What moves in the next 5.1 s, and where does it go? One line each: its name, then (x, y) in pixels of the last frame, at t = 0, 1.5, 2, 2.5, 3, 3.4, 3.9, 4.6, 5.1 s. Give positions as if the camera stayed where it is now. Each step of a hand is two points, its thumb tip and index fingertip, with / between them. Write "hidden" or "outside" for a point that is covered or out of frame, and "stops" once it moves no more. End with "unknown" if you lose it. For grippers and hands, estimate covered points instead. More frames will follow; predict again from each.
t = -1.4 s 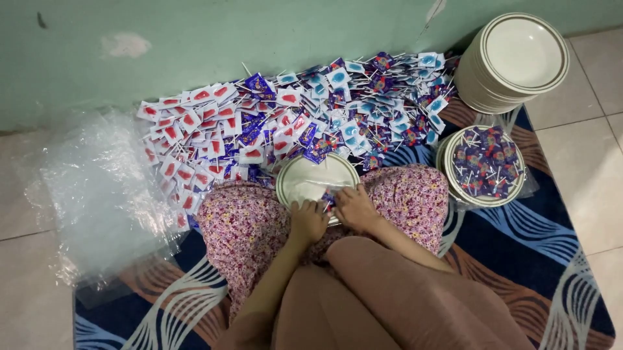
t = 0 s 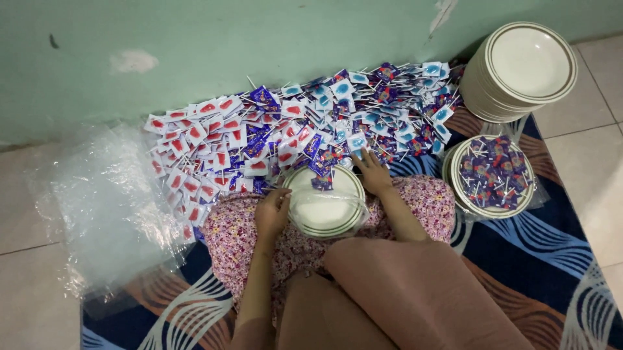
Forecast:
purple wrapped lollipop: (360, 163) (338, 208) (324, 215) (332, 201) (340, 187) stops
left hand: (288, 194)/(290, 191) (332, 212)/(327, 199) (316, 216)/(316, 212) (326, 220)/(324, 209) (323, 214)/(326, 202) (328, 226)/(327, 210) (284, 191)/(286, 183) (284, 189)/(285, 182) (290, 195)/(291, 187)
right hand: (358, 177)/(351, 155) (339, 200)/(334, 194) (343, 214)/(340, 211) (329, 219)/(332, 214) (337, 213)/(336, 200) (355, 184)/(343, 184) (372, 176)/(370, 152) (371, 182)/(373, 176) (375, 169)/(378, 162)

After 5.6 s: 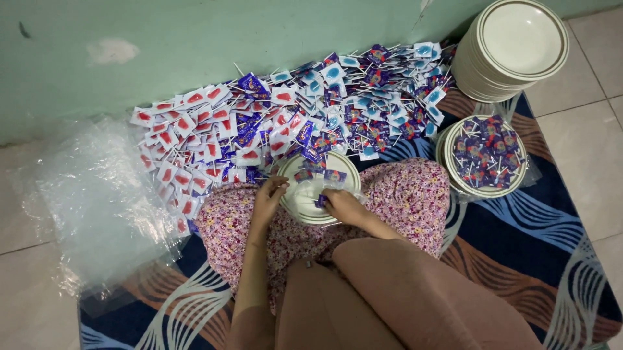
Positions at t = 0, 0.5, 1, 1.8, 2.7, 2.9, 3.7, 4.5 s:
purple wrapped lollipop: (322, 201) (323, 198) (327, 201) hidden (308, 193) (308, 190) (311, 170) (311, 170)
left hand: (286, 186)/(288, 177) (288, 194)/(291, 186) (323, 202)/(327, 192) (296, 203)/(300, 186) (296, 202)/(300, 185) (296, 203)/(301, 185) (295, 199)/(300, 183) (297, 195)/(301, 182)
right hand: (324, 205)/(321, 200) (324, 203)/(320, 196) (329, 202)/(327, 198) (311, 189)/(316, 177) (309, 216)/(315, 214) (306, 206)/(306, 200) (349, 165)/(334, 163) (309, 152)/(314, 115)

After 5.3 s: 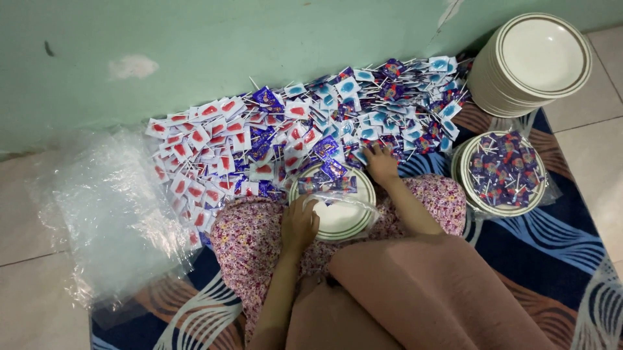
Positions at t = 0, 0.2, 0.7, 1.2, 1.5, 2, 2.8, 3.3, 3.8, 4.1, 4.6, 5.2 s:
purple wrapped lollipop: (376, 149) (382, 155) (379, 172) (324, 216) (319, 208) (316, 206) (316, 205) (316, 207) (319, 207) (319, 207) (318, 208) hidden
blue and white wrapped lollipop: hidden hidden hidden hidden hidden hidden (381, 157) (369, 181) (338, 208) (336, 207) (323, 207) (323, 205)
right hand: (366, 164)/(363, 151) (376, 165)/(375, 153) (368, 182)/(365, 182) (326, 224)/(326, 216) (313, 219)/(315, 211) (360, 174)/(351, 175) (382, 168)/(379, 156) (370, 181)/(372, 162) (335, 217)/(335, 214) (336, 218)/(334, 207) (329, 222)/(324, 211) (360, 177)/(349, 175)

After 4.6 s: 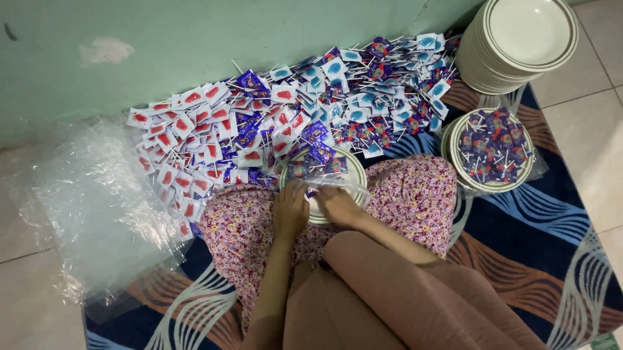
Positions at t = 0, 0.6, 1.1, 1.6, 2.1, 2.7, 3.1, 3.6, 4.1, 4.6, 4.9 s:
purple wrapped lollipop: hidden hidden (360, 134) (368, 141) (370, 150) (342, 199) (334, 192) (314, 194) (333, 188) stops
right hand: (321, 208)/(316, 197) (351, 160)/(340, 159) (356, 156)/(344, 132) (362, 153)/(360, 142) (365, 155)/(368, 149) (342, 206)/(342, 206) (336, 205)/(335, 201) (308, 206)/(308, 203) (354, 166)/(342, 168) (362, 161)/(369, 131) (367, 160)/(373, 139)

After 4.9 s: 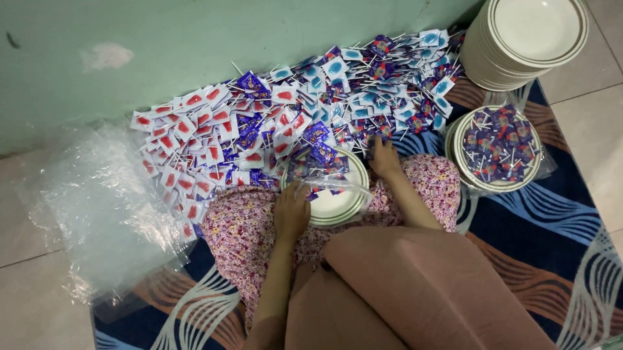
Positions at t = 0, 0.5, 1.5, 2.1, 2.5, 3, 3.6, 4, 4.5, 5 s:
clear plastic bag: (328, 183) (328, 183) (327, 183) (327, 182) (328, 183) (327, 183) (319, 156) (313, 149) (319, 163) (321, 165)
purple wrapped lollipop: (381, 131) (390, 137) (320, 199) (321, 197) stops
left hand: (303, 200)/(307, 187) (303, 200)/(308, 186) (305, 199)/(309, 188) (304, 200)/(309, 186) (303, 199)/(309, 186) (304, 199)/(309, 186) (311, 190)/(309, 175) (312, 183)/(309, 169) (303, 188)/(305, 172) (302, 184)/(304, 171)
right hand: (369, 161)/(376, 140) (384, 143)/(398, 118) (330, 206)/(325, 198) (332, 200)/(330, 196) (333, 205)/(334, 188) (368, 131)/(375, 114) (318, 79)/(312, 46) (306, 81)/(310, 52) (345, 100)/(348, 74) (372, 61)/(373, 56)

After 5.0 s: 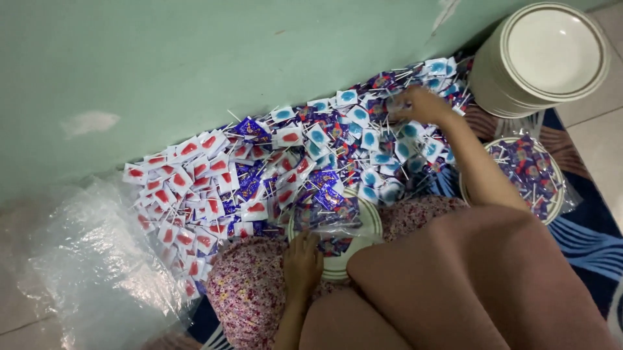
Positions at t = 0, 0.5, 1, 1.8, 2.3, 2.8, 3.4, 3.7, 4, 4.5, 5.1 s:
clear plastic bag: (335, 228) (323, 222) (330, 233) (334, 247) (338, 246) (335, 249) (342, 253) stops
small bunch of purple lollipops: hidden hidden hidden (412, 182) (428, 187) (401, 213) (343, 262) (338, 263) (340, 265) (340, 259) (336, 254)
left hand: (314, 250)/(317, 236) (315, 252)/(317, 237) (312, 255)/(310, 243) (310, 266)/(314, 255) (313, 266)/(317, 254) (315, 265)/(317, 254) (327, 275)/(328, 265) (335, 280)/(332, 271) (328, 274)/(323, 257) (323, 275)/(323, 261) (326, 275)/(323, 256)
right hand: (390, 115)/(390, 107) (373, 119)/(386, 89) (375, 156)/(376, 127) (402, 188)/(403, 172) (425, 192)/(450, 170) (410, 205)/(414, 198) (337, 268)/(347, 261) (344, 271)/(344, 269) (344, 272)/(349, 271) (347, 274)/(348, 268) (342, 255)/(340, 249)

